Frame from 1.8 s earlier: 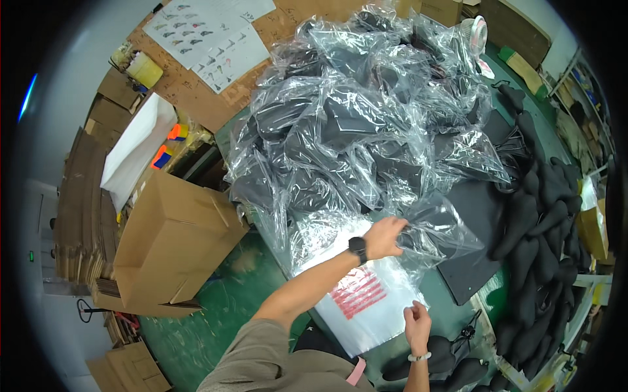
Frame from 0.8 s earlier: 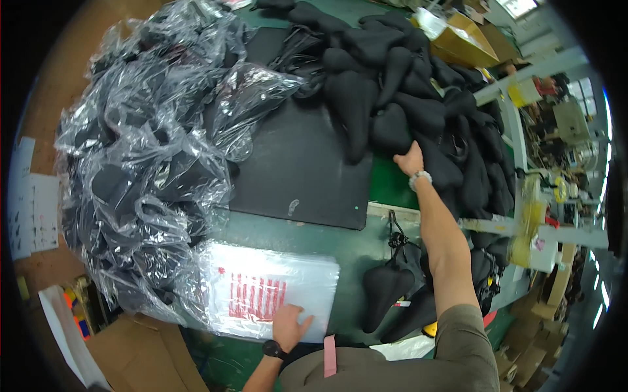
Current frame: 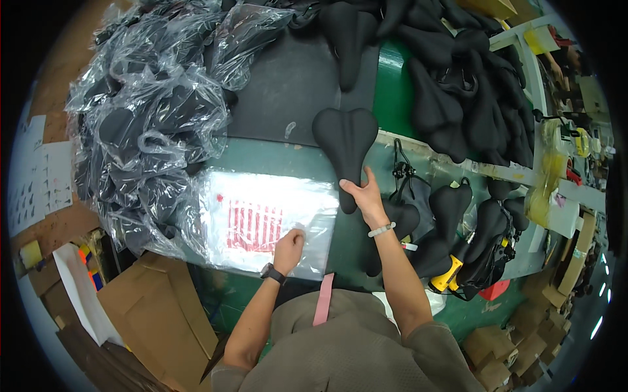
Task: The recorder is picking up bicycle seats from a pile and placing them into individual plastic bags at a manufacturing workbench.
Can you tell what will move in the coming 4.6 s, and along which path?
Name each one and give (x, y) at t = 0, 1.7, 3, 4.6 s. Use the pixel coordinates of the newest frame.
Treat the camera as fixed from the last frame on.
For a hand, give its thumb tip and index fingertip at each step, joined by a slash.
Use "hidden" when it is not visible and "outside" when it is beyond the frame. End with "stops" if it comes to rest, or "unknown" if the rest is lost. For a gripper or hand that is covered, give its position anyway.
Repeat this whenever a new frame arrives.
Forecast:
black bicycle seat: (345, 145) (286, 240) hidden hidden
black bicycle seat: (447, 141) hidden (413, 127) (282, 270)
left hand: (300, 237)/(301, 235) (306, 265)/(312, 259) (308, 238)/(299, 227) (260, 278)/(278, 255)
right hand: (340, 184)/(359, 169) (328, 276)/(326, 250) (444, 118)/(448, 128) (412, 241)/(414, 234)

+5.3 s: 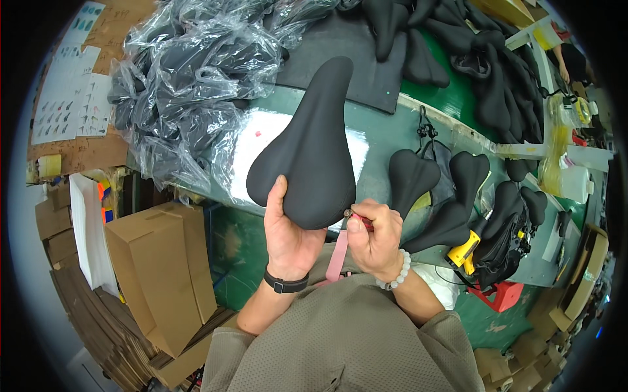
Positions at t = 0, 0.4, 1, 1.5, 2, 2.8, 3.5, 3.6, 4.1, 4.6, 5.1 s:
black bicycle seat: (308, 157) (311, 155) (332, 162) (355, 181) (390, 167) (344, 171) (323, 113) (296, 111) hidden hidden hidden
black bicycle seat: (424, 62) (424, 62) (424, 62) (424, 62) (424, 62) (424, 62) (424, 62) (424, 62) (428, 65) (410, 97) (374, 125)
clear plastic bag with red print: (257, 147) (257, 147) (257, 147) (257, 147) (257, 147) (263, 138) (261, 67) (265, 34) hidden hidden hidden
small pink lighter: (360, 220) (366, 210) (438, 195) (425, 204) stops
left hand: (277, 178)/(311, 162) (280, 174)/(313, 160) (292, 176)/(318, 170) (316, 166)/(339, 175) (339, 192)/(334, 192) (297, 172)/(304, 174) (313, 186)/(322, 191) (287, 155)/(301, 156) (214, 82)/(220, 79) (344, 195)/(335, 188) (361, 174)/(345, 153)
right hand: (345, 218)/(355, 210) (345, 209)/(358, 201) (438, 192)/(450, 187) (416, 165)/(411, 165) (400, 211)/(406, 197) (361, 218)/(371, 191) (339, 174)/(344, 157) (311, 174)/(319, 153) (422, 73)/(428, 85) (424, 114)/(426, 105) (381, 128)/(384, 107)

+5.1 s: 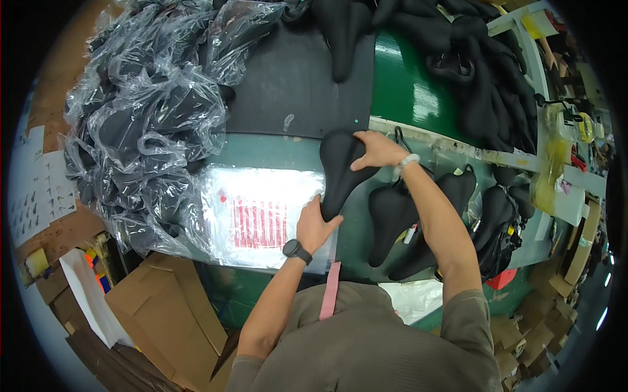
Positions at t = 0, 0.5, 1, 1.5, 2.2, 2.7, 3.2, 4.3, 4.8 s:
black bicycle seat: (343, 165) (340, 166) (342, 162) (345, 167) (333, 219) (289, 229) (210, 194) hidden hidden
black bicycle seat: (343, 27) (343, 27) (343, 27) (343, 27) (343, 27) (343, 27) (343, 27) (324, 106) (344, 155)
clear plastic bag with red print: (265, 218) (265, 218) (265, 218) (271, 222) (267, 222) (257, 239) (209, 187) hidden hidden
left hand: (337, 218)/(317, 196) (341, 214)/(324, 194) (342, 217)/(332, 201) (318, 236)/(315, 234) (290, 229)/(293, 229) (333, 268)/(333, 264) (219, 209)/(230, 194) (320, 238)/(312, 235) (323, 232)/(316, 231)
right hand: (352, 166)/(352, 136) (348, 162)/(356, 144) (347, 198)/(368, 188) (352, 202)/(350, 200) (349, 263)/(367, 235) (336, 261)/(337, 241) (269, 264)/(271, 232) (329, 161)/(335, 148) (351, 191)/(350, 192)

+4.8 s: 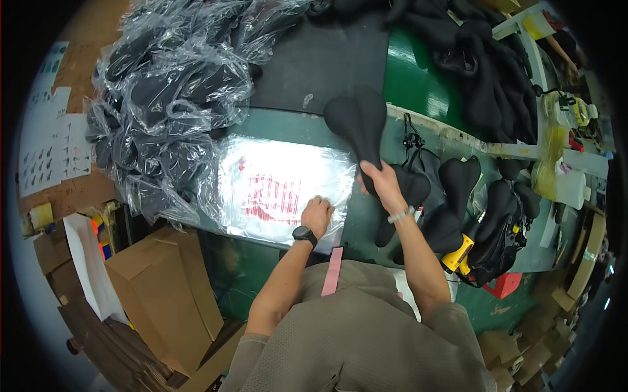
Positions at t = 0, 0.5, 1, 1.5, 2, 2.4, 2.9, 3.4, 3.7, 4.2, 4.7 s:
black bicycle seat: (359, 122) (346, 178) (307, 192) (323, 155) hidden hidden hidden hidden hidden hidden hidden
black bicycle seat: (488, 100) (488, 100) (488, 100) (488, 100) (488, 100) (480, 80) (343, 145) (354, 143) (352, 143) (356, 147) (355, 142)
clear plastic bag with red print: (285, 194) (279, 196) (266, 188) (328, 164) hidden hidden hidden hidden hidden hidden hidden
black scissors: (411, 138) (411, 138) (411, 138) (411, 138) (411, 138) (411, 138) (411, 138) (423, 137) (359, 160) (359, 163) (354, 153)
left hand: (333, 210)/(326, 209) (323, 201)/(325, 206) (351, 230)/(351, 224) (308, 213)/(313, 202) (215, 135)/(218, 127) (316, 206)/(313, 202) (338, 167)/(332, 167) (363, 170)/(342, 161) (347, 165)/(364, 170) stops
right hand: (363, 164)/(362, 167) (361, 227)/(377, 197) (344, 241)/(345, 218) (329, 214)/(332, 216) (454, 99)/(472, 97) (470, 99)/(489, 91) (390, 156)/(401, 136) (416, 151)/(436, 131) (367, 179)/(374, 147) (364, 184)/(371, 151) (359, 172)/(365, 150)

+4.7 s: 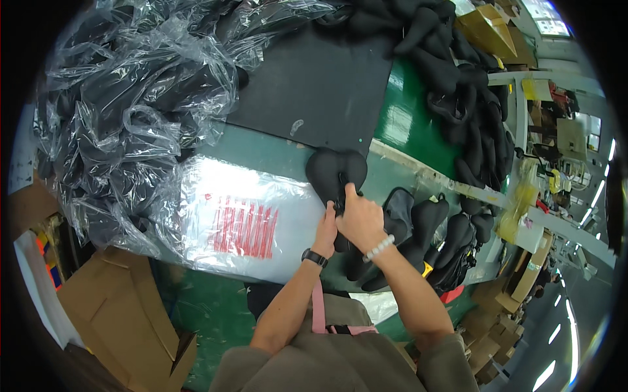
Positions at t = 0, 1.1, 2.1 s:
black bicycle seat: (337, 176) (334, 182) (339, 197)
black scissors: (341, 194) (381, 160) (384, 166)
left hand: (329, 203)/(342, 205) (325, 196)/(336, 207) (301, 241)/(285, 234)
right hand: (345, 214)/(353, 192) (380, 178)/(393, 154) (338, 220)/(328, 211)

